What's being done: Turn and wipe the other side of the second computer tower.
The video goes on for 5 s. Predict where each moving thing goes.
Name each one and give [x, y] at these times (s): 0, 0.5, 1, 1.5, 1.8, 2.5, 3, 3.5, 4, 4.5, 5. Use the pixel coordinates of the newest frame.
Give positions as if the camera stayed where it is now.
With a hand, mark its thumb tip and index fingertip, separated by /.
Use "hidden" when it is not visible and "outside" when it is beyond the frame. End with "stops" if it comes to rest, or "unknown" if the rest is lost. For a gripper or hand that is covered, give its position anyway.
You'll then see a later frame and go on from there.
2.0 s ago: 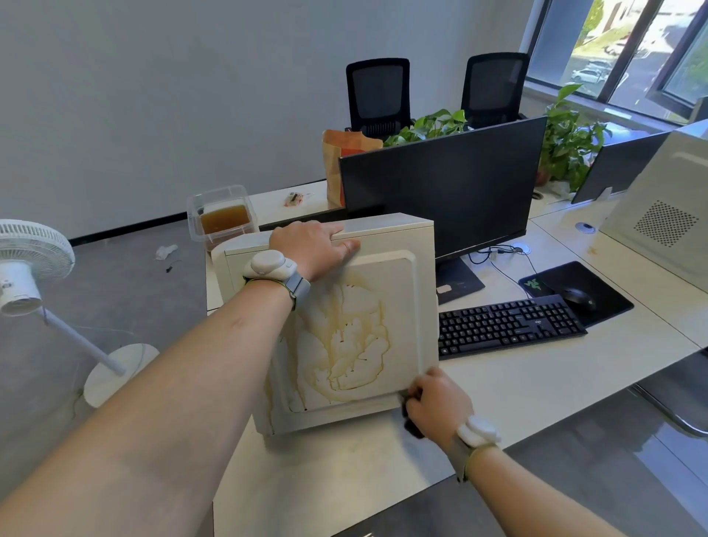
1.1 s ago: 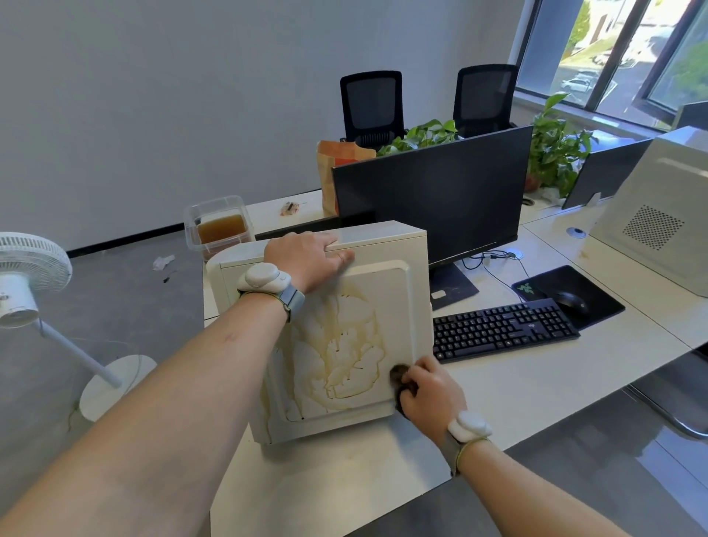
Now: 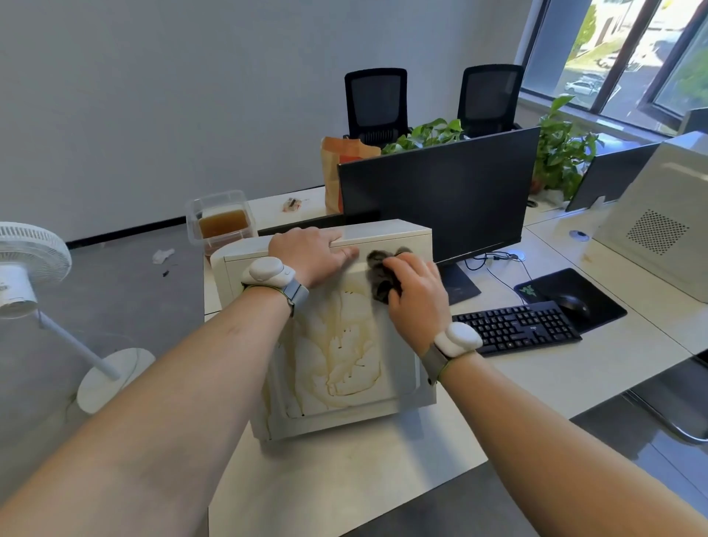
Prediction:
dark cleaning cloth: [383, 273] [390, 402] [370, 320] [395, 383] [393, 268] [332, 271] [418, 272] [286, 295] [401, 281] [257, 299] [243, 292]
left hand: [357, 244]/[338, 232] [356, 241]/[337, 236] [355, 239]/[339, 231] [355, 239]/[338, 234] [356, 241]/[338, 231] [342, 220]/[326, 243] [338, 218]/[331, 237] [339, 217]/[332, 237] [323, 239]/[326, 233] [301, 255]/[307, 247] [292, 210]/[305, 248]
right hand: [397, 290]/[388, 264] [401, 409]/[397, 408] [377, 336]/[372, 321] [400, 374]/[397, 361] [401, 275]/[405, 259] [334, 279]/[335, 253] [426, 291]/[422, 268] [299, 299]/[287, 281] [408, 292]/[412, 271] [271, 326]/[264, 305] [265, 312]/[258, 290]

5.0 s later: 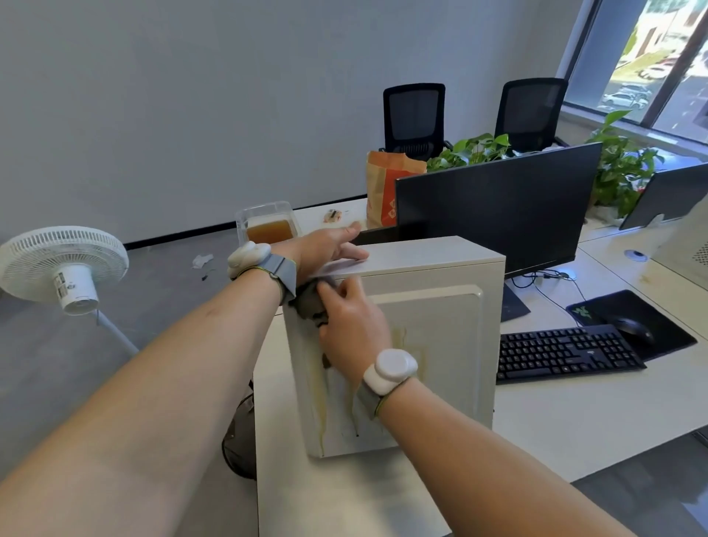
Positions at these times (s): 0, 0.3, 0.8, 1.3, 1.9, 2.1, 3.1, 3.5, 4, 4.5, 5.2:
dark cleaning cloth: [312, 303] [305, 344] [337, 323] [327, 330] [439, 308] [351, 310] [450, 292] [437, 337] [426, 350] [425, 375] [414, 378]
left hand: [362, 224]/[368, 262] [365, 256]/[366, 256] [378, 258]/[374, 252] [378, 265]/[373, 255] [379, 264]/[374, 256] [379, 266]/[374, 257] [377, 262]/[373, 256] [379, 259]/[373, 252] [377, 260]/[372, 253] [375, 262]/[371, 258] [391, 287]/[369, 253]
right hand: [332, 323]/[326, 301] [326, 347]/[319, 334] [361, 349]/[346, 316] [351, 337]/[330, 316] [447, 330]/[447, 296] [370, 336]/[358, 299] [443, 308]/[448, 286] [448, 348]/[445, 338] [429, 368]/[423, 351] [430, 391]/[425, 384] [424, 389]/[419, 385]

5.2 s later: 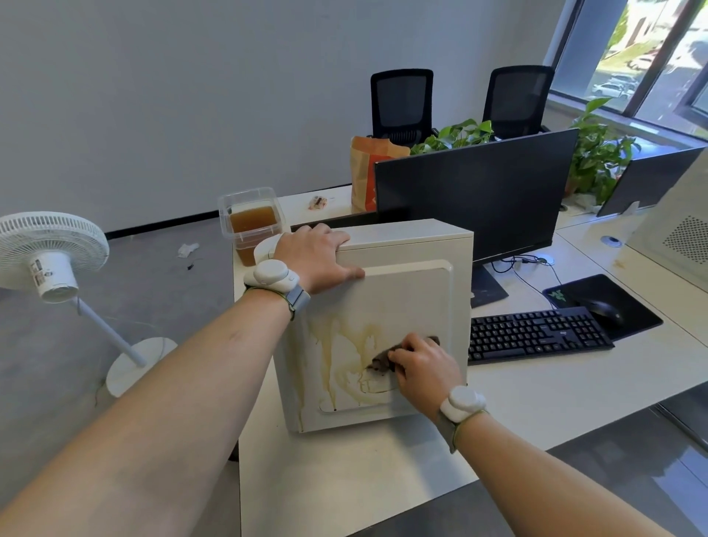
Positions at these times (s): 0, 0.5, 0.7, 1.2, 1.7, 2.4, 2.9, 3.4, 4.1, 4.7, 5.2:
dark cleaning cloth: [389, 357] [389, 368] [386, 372] [401, 285] [395, 378] [411, 409] [402, 393] [368, 342] [350, 319] [394, 315] [387, 363]
right hand: [398, 367]/[394, 363] [392, 388]/[392, 384] [396, 364]/[396, 362] [395, 316]/[398, 286] [413, 387]/[401, 379] [430, 417]/[421, 408] [398, 390]/[405, 380] [386, 352]/[380, 344] [362, 324]/[356, 316] [415, 301]/[422, 282] [400, 390]/[380, 375]

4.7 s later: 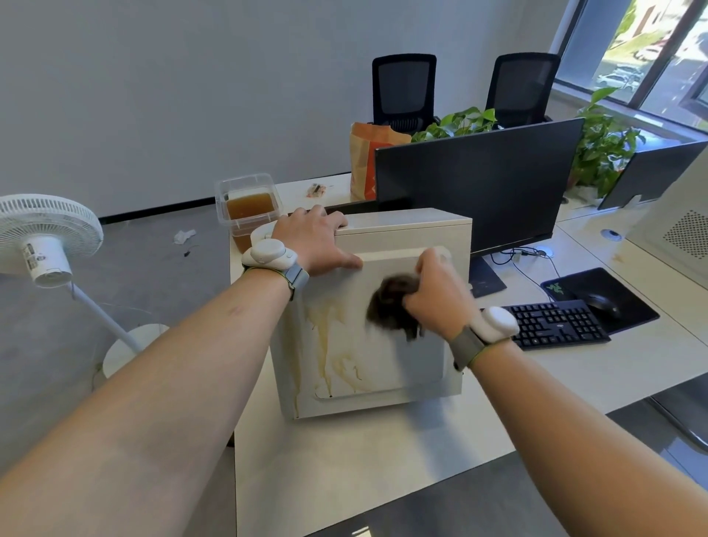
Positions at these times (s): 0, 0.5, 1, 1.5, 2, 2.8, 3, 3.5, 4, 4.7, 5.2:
dark cleaning cloth: [393, 306] [384, 354] [367, 292] [350, 328] [380, 376] [335, 267] [338, 330] [323, 281] [416, 271] [445, 290] [444, 269]
left hand: [367, 260]/[344, 223] [365, 260]/[344, 224] [350, 247]/[345, 221] [352, 250]/[345, 221] [353, 253]/[347, 222] [342, 221]/[336, 241] [339, 221]/[335, 238] [342, 224]/[341, 237] [344, 224]/[341, 234] [356, 248]/[346, 220] [356, 246]/[346, 218]
right hand: [414, 292]/[421, 273] [397, 380]/[377, 365] [372, 330]/[344, 308] [369, 348]/[348, 328] [393, 396]/[383, 398] [353, 290]/[330, 267] [357, 343]/[335, 328] [340, 302]/[319, 276] [423, 282]/[428, 249] [455, 302]/[458, 271] [454, 273]/[450, 261]

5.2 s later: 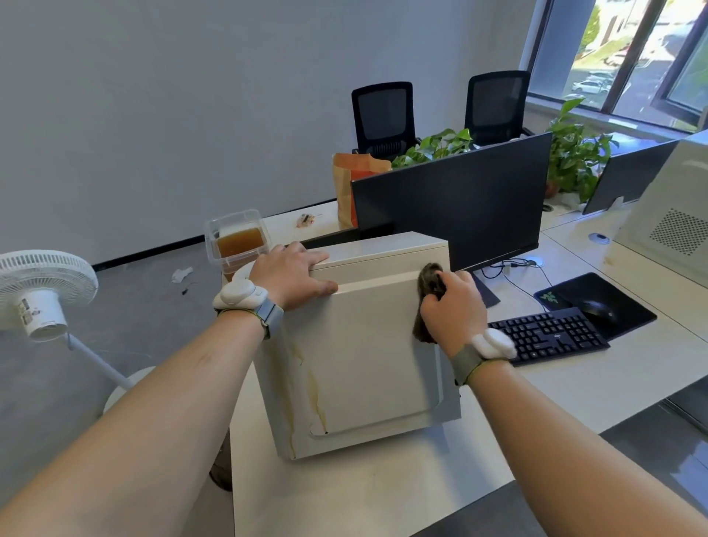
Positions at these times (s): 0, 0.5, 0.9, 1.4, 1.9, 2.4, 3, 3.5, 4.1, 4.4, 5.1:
dark cleaning cloth: [427, 295] [421, 273] [368, 298] [293, 314] [260, 341] [274, 347] [313, 354] [303, 331] [297, 333] [310, 383] [319, 409]
left hand: [337, 279]/[326, 252] [337, 279]/[327, 252] [292, 275]/[298, 279] [286, 278]/[307, 262] [286, 269]/[297, 255] [297, 272]/[308, 261] [308, 286]/[306, 260] [305, 291]/[306, 257] [297, 267]/[308, 253] [305, 310]/[307, 255] [304, 306]/[306, 252]
right hand: [436, 298]/[433, 285] [433, 269]/[427, 255] [376, 290]/[370, 270] [305, 321]/[293, 300] [270, 350]/[266, 330] [286, 359]/[278, 337] [329, 372]/[315, 352] [311, 343]/[301, 316] [304, 341]/[295, 313] [319, 390]/[305, 373] [336, 420]/[325, 411]

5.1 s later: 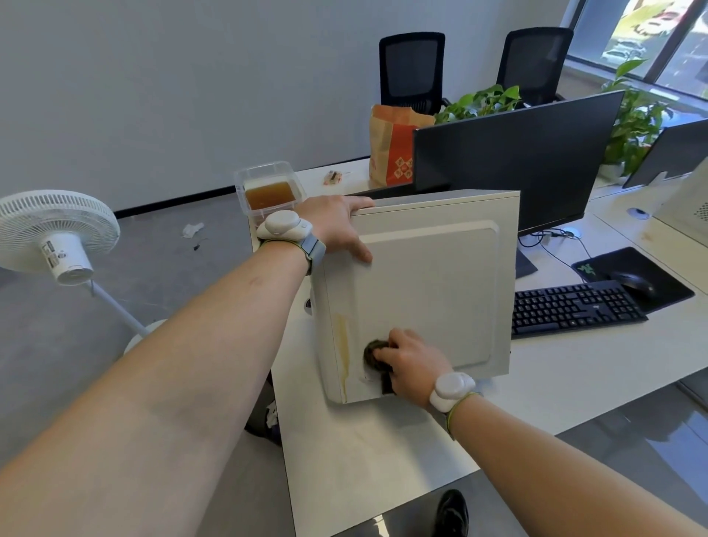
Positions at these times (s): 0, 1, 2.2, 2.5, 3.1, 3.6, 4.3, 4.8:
dark cleaning cloth: [377, 360] [397, 388] [338, 310] [349, 365] [345, 354] [341, 365] [330, 320] [333, 383]
right hand: [394, 371]/[383, 363] [400, 381]/[393, 366] [352, 329]/[341, 295] [357, 361]/[351, 351] [361, 369]/[352, 352] [354, 372]/[349, 362] [349, 343]/[336, 315] [346, 401]/[339, 389]

